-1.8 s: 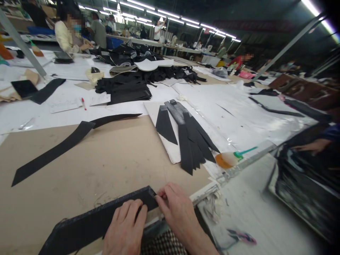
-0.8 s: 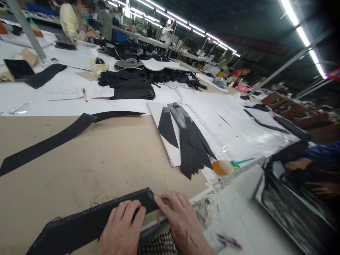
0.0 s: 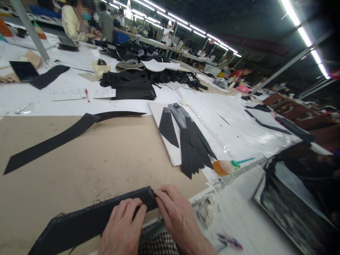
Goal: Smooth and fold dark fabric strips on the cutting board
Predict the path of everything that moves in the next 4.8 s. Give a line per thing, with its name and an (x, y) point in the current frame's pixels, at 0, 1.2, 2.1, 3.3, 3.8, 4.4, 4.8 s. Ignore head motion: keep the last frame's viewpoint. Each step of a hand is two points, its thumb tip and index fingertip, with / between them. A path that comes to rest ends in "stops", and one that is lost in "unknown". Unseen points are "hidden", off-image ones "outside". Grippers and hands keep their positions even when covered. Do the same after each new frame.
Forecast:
black fabric strip with folded edges: (97, 220) (96, 220) (95, 221) (96, 221) (100, 219) (96, 221) (104, 221)
left hand: (133, 217)/(145, 206) (134, 216)/(146, 202) (136, 216)/(147, 203) (139, 215)/(147, 203) (139, 216)/(146, 203) (139, 215)/(147, 202) (84, 236)/(90, 222)
right hand: (161, 200)/(154, 195) (159, 202)/(158, 187) (159, 203)/(154, 192) (149, 204)/(146, 190) (167, 212)/(162, 201) (164, 218)/(157, 203) (151, 210)/(146, 198)

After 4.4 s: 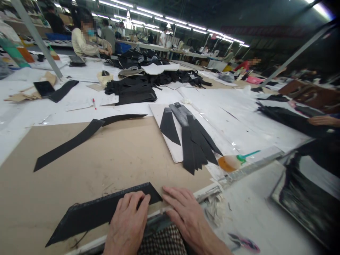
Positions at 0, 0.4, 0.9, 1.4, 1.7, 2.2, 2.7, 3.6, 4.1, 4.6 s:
black fabric strip with folded edges: (106, 210) (112, 208) (118, 205) stops
left hand: (144, 207)/(151, 196) (96, 219)/(101, 208) (61, 229)/(56, 233) (60, 224)/(57, 215) (58, 221)/(59, 225) (55, 220)/(55, 231) (61, 223)/(56, 213) (59, 236)/(60, 217) (70, 233)/(73, 210) (61, 235)/(62, 211)
right hand: (167, 209)/(160, 196) (154, 202)/(150, 191) (98, 230)/(85, 223) (99, 228)/(84, 221) (97, 228)/(85, 220) (83, 235)/(79, 224) (83, 234)/(79, 223) (86, 234)/(78, 223) stops

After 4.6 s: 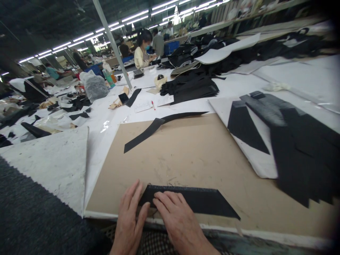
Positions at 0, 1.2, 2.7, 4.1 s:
black fabric strip with folded edges: (184, 200) (185, 201) (187, 200) (196, 202)
left hand: (143, 204)/(143, 186) (138, 212)/(139, 197) (142, 209)/(143, 197) (219, 194)/(223, 196)
right hand: (159, 212)/(153, 201) (147, 202)/(140, 193) (159, 198)/(157, 183) (253, 228)/(235, 209)

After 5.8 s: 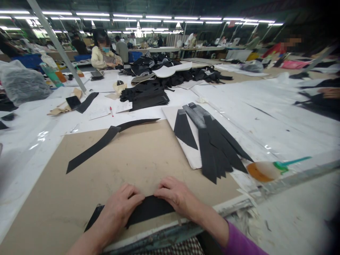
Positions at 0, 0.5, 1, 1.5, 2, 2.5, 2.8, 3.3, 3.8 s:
black fabric strip with folded edges: (139, 210) (140, 211) (142, 209) (138, 211) (139, 210) (139, 210) (133, 211) (127, 215) (128, 214)
left hand: (138, 200)/(145, 200) (136, 211)/(146, 200) (136, 210)/(146, 200) (134, 211)/(145, 200) (136, 212)/(146, 200) (136, 211)/(145, 200) (124, 206)/(130, 195) (108, 210)/(115, 211) (105, 222)/(115, 210)
right hand: (159, 196)/(155, 197) (165, 205)/(159, 198) (172, 206)/(166, 201) (153, 208)/(148, 200) (166, 206)/(159, 198) (159, 199)/(158, 199) (143, 207)/(136, 199) (134, 208)/(124, 207) (139, 213)/(129, 203)

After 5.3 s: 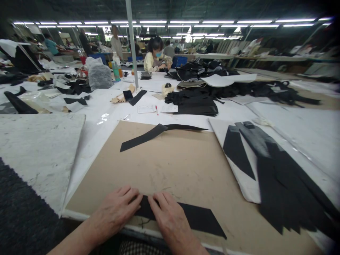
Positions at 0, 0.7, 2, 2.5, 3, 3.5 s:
black fabric strip with folded edges: (173, 213) (169, 213) (179, 216) (179, 215) (177, 215) (180, 181)
left hand: (136, 206)/(143, 199) (133, 195)/(138, 191) (197, 244)/(190, 207) (161, 215)/(164, 201) (164, 223)/(165, 215) (170, 183)/(172, 177)
right hand: (154, 208)/(148, 199) (199, 215)/(191, 208) (195, 231)/(193, 205) (220, 226)/(212, 212) (202, 223)/(203, 215) (210, 185)/(206, 179)

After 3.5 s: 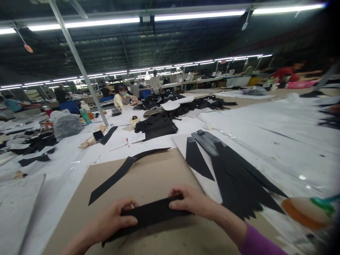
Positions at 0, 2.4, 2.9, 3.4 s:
black fabric strip with folded edges: (149, 214) (151, 173) stops
right hand: (172, 206)/(170, 201) (142, 213)/(139, 212) outside outside

